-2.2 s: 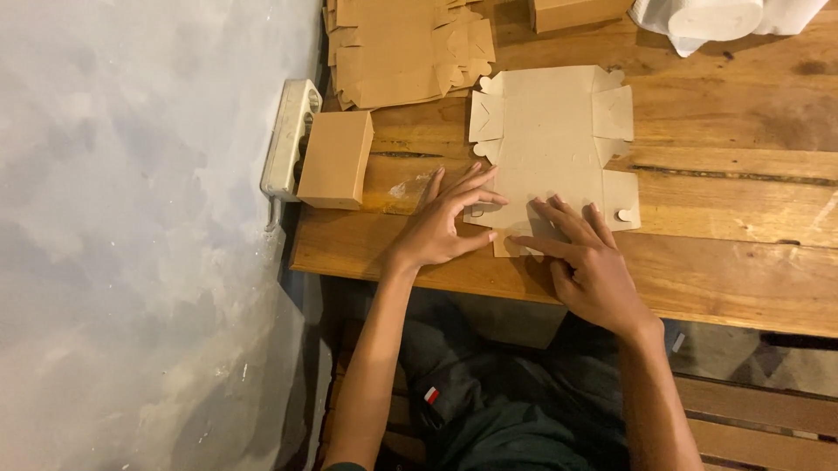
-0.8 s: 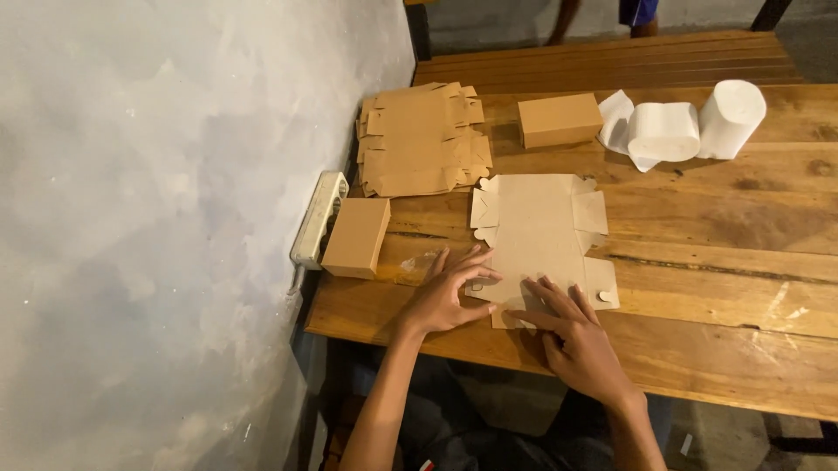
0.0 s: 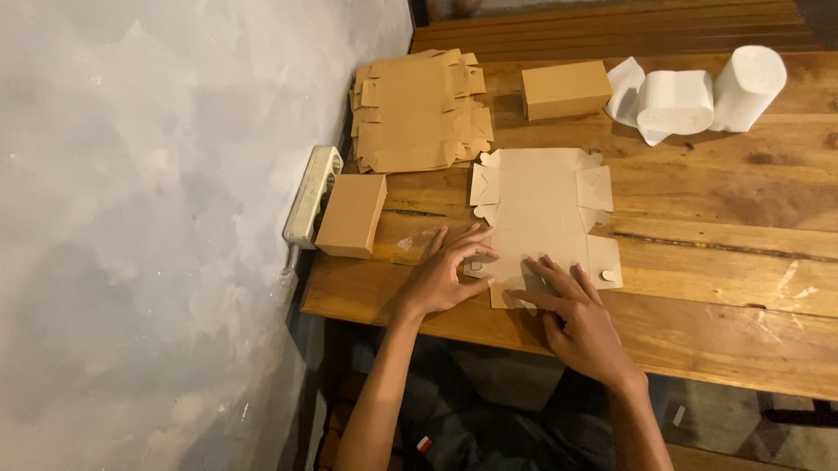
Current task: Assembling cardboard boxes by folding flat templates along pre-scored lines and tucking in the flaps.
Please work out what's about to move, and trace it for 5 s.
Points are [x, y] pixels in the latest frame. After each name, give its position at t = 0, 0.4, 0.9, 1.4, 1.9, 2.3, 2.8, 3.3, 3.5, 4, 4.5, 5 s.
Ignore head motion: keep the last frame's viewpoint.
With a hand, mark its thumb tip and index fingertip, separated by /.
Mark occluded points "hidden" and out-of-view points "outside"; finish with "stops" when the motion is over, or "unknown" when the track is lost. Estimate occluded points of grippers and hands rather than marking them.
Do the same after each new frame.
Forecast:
flat pale cardboard box template: [542, 225] [543, 226] [543, 226] [542, 225] [545, 229] [549, 227] [519, 247] [513, 272] stops
left hand: [497, 282]/[497, 266] [496, 308]/[502, 263] [497, 297]/[501, 263] [498, 298]/[500, 264] [486, 313]/[497, 287] [495, 300]/[488, 290] [546, 329]/[532, 329] [591, 339]/[576, 344] [594, 346]/[585, 317] [559, 350]/[567, 333] [573, 330]/[591, 260] [566, 324]/[588, 259]
right hand: [554, 313]/[508, 292] [550, 317]/[511, 297] [549, 316]/[511, 296] [578, 305]/[548, 287] [591, 322]/[574, 292] [608, 292]/[617, 288] [615, 264]/[628, 267] [607, 277]/[612, 270] [600, 279]/[608, 268] [596, 280]/[594, 273] [591, 303]/[586, 269] [572, 336]/[591, 261]

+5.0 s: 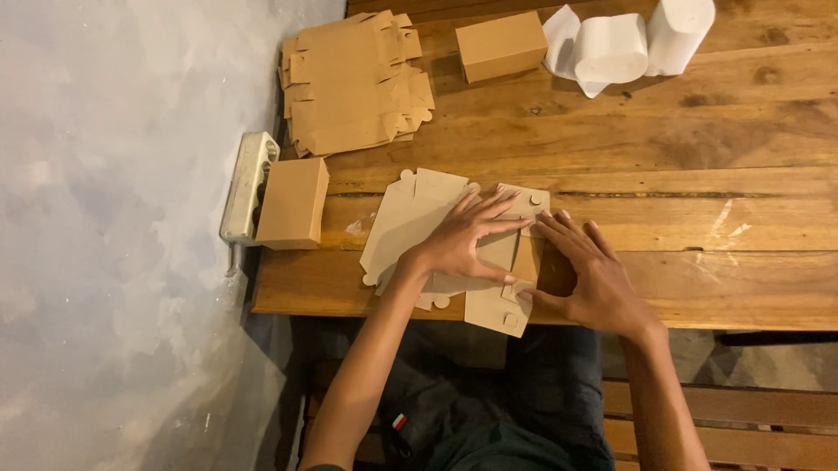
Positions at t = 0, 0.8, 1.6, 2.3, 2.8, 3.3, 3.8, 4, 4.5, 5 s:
flat pale cardboard box template: [454, 245] [455, 247] [451, 245] [453, 245] [453, 245] [462, 245] [485, 242] [475, 233] [501, 223] [501, 223]
left hand: [515, 292]/[532, 224] [514, 289]/[531, 225] [514, 289]/[530, 224] [516, 289]/[532, 225] [517, 289]/[531, 223] [529, 293]/[540, 234] [541, 304]/[555, 275] [518, 304]/[527, 284] [555, 335]/[545, 275] [545, 325]/[536, 294]
right hand: [521, 304]/[533, 226] [512, 308]/[534, 228] [508, 302]/[531, 228] [521, 313]/[534, 228] [511, 301]/[534, 225] [511, 297]/[538, 234] [508, 339]/[545, 287] [487, 353]/[522, 297] [558, 285]/[549, 224] [541, 292]/[550, 221]

